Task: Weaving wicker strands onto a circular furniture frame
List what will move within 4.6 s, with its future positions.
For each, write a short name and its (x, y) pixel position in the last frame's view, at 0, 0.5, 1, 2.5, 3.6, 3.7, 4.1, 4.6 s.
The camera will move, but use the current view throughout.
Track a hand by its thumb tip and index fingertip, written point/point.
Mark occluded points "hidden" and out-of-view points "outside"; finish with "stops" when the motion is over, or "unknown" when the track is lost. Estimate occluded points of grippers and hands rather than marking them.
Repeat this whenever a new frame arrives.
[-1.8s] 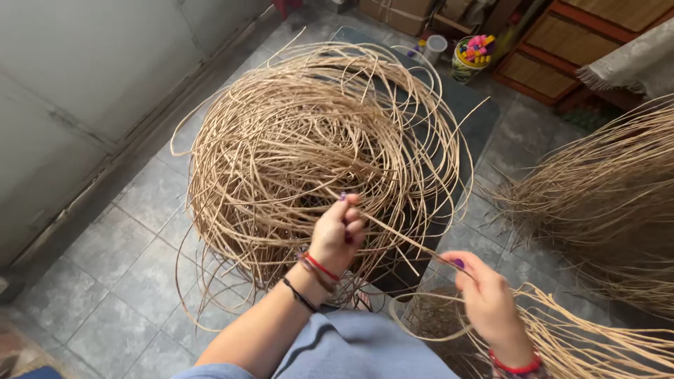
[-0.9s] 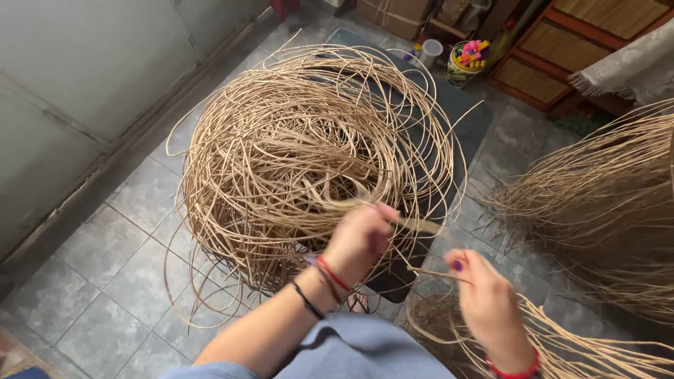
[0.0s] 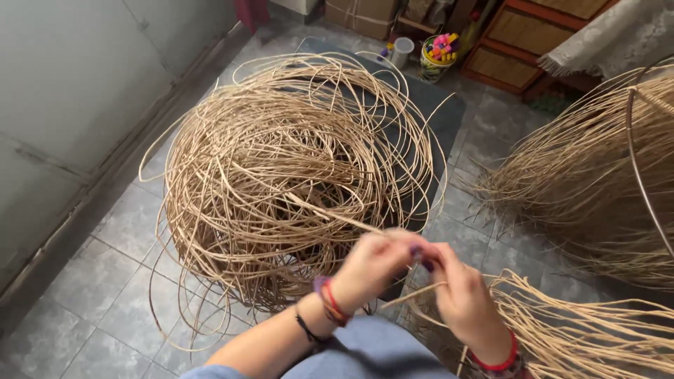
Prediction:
long tan wicker strand: (369, 227) (400, 234) (355, 211) outside outside outside outside outside
left hand: (419, 249)/(434, 252) (323, 185)/(340, 194) (405, 244)/(423, 257) outside outside outside outside outside
right hand: (433, 266)/(421, 251) (461, 273)/(453, 280) (437, 276)/(419, 267) outside outside outside outside outside

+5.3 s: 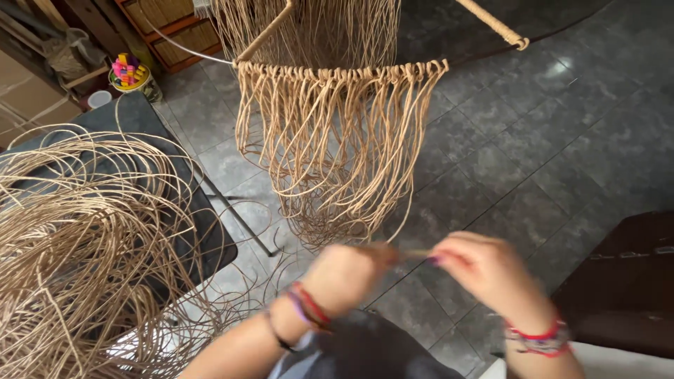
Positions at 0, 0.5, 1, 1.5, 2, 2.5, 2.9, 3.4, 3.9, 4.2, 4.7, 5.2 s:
long tan wicker strand: (413, 254) (441, 255) (437, 214) (461, 153) (451, 41) (464, 102) (466, 83) (452, 83) (471, 82) (466, 87) (460, 103) (475, 87)
left hand: (381, 263)/(391, 257) (442, 270)/(429, 261) (393, 196)/(396, 195) (437, 178)/(432, 155) (474, 121)/(469, 88) (466, 116)/(471, 132) (513, 82)/(508, 84) (449, 71)/(445, 57) (380, 123)/(382, 138) (440, 108)/(439, 90) (372, 138)/(379, 121) (316, 127)/(370, 95)
right hand: (439, 257)/(437, 261) (446, 261)/(443, 266) (472, 231)/(478, 246) (506, 153)/(488, 151) (491, 33)/(479, 36) (493, 120)/(476, 99) (478, 132)/(467, 132) (475, 116)/(464, 113) (492, 98)/(481, 121) (489, 102)/(483, 128) (493, 107)/(472, 134) (495, 108)/(472, 129)

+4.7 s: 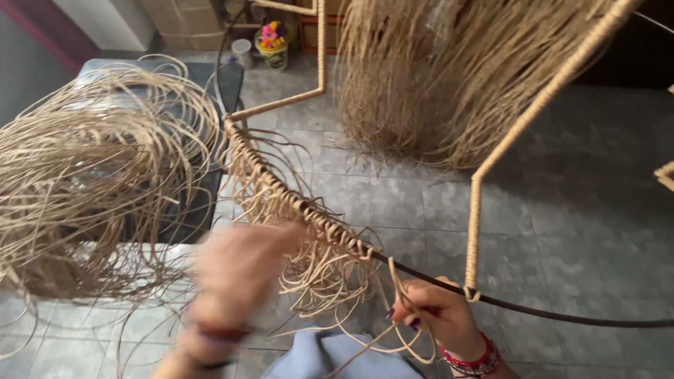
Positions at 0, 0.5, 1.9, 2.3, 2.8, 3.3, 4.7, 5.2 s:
long tan wicker strand: (398, 282) (401, 286) (399, 304) (400, 284) (398, 273) (404, 272) (424, 208) (424, 208)
circular metal frame with wicker fringe: (395, 258) (395, 258) (395, 258) (395, 258) (395, 258) (395, 258) (438, 221) (425, 230)
left hand: (292, 252)/(317, 240) (218, 221)/(271, 229) (361, 234)/(354, 272) (344, 187)/(345, 231) (347, 303)/(365, 307) (351, 306)/(350, 339) (408, 268)/(423, 248) (387, 215)/(378, 205)
right hand: (413, 316)/(395, 318) (415, 320)/(394, 316) (410, 318)/(417, 307) (405, 319)/(392, 310) (404, 311)/(391, 306) (418, 307)/(421, 296) (441, 225)/(456, 233) (456, 218)/(473, 250)

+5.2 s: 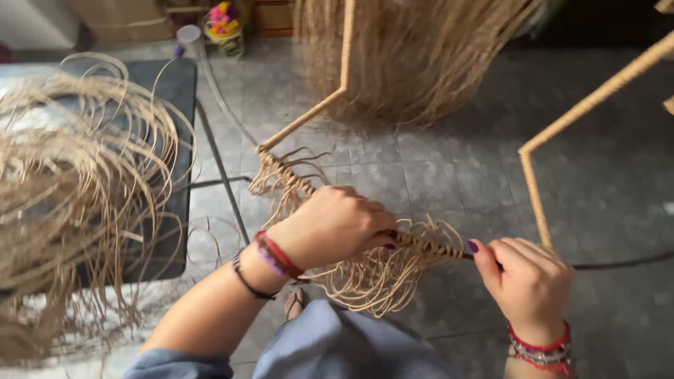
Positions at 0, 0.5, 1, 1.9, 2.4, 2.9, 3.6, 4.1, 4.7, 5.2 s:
circular metal frame with wicker fringe: (432, 244) (432, 258) (418, 239) (398, 170) stops
long tan wicker strand: hidden hidden hidden hidden hidden hidden outside outside outside (2, 252)
left hand: (396, 246)/(384, 233) (432, 271)/(407, 257) (464, 271)/(446, 254) (380, 278)/(322, 225) (240, 357)/(235, 300) outside outside outside outside (16, 211)/(37, 212)
right hand: (477, 241)/(499, 274) (488, 246)/(503, 281) (485, 243)/(493, 275) (406, 319)/(397, 290) (265, 360)/(265, 339) (59, 357)/(49, 348) outside outside outside outside

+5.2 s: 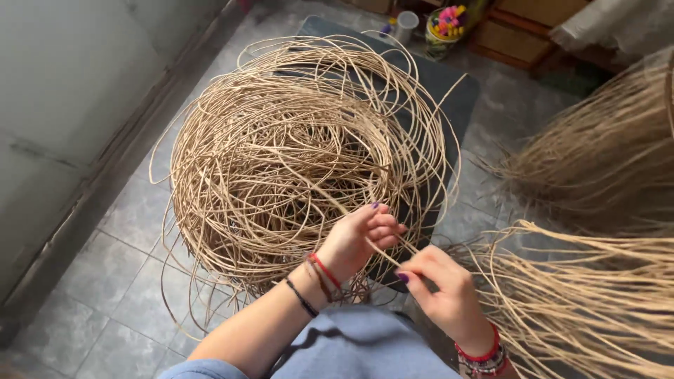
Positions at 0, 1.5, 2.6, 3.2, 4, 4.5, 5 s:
long tan wicker strand: hidden (328, 141) (323, 184) (357, 233) (424, 260) (402, 255) (379, 236)
left hand: (377, 206)/(387, 211) (329, 209)/(320, 184) (326, 164)/(348, 172) (374, 232)/(408, 244) (379, 214)/(417, 203) (453, 247)/(487, 240) (420, 217)/(454, 210)
right hand: (404, 273)/(403, 275) (328, 150)/(325, 137) (391, 238)/(400, 223) (387, 267)/(383, 257) (466, 285)/(453, 288) (475, 281)/(463, 266) (471, 266)/(462, 261)

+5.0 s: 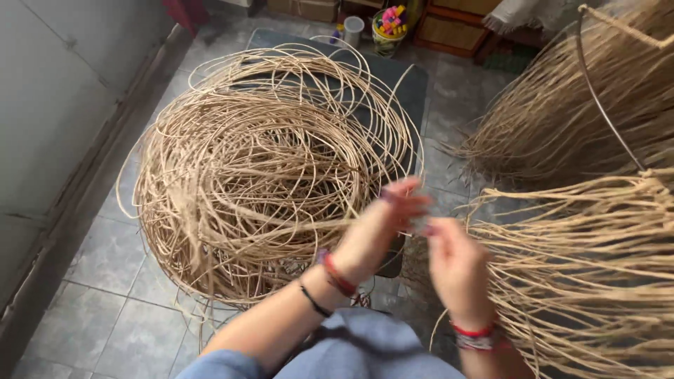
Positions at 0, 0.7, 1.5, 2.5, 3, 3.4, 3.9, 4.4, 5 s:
long tan wicker strand: (353, 222) (359, 218) (387, 233) (383, 240) (399, 241) (404, 283) (451, 362) outside outside
left hand: (385, 196)/(416, 185) (386, 190)/(416, 179) (327, 188)/(361, 181) (335, 185)/(370, 185) (375, 214)/(403, 215) (389, 264)/(402, 270) (435, 366)/(457, 359) outside outside
right hand: (440, 234)/(432, 230) (423, 229)/(413, 221) (449, 240)/(438, 238) (429, 251)/(418, 245) (410, 260)/(399, 257) (424, 295)/(408, 289) (436, 364)/outside outside outside

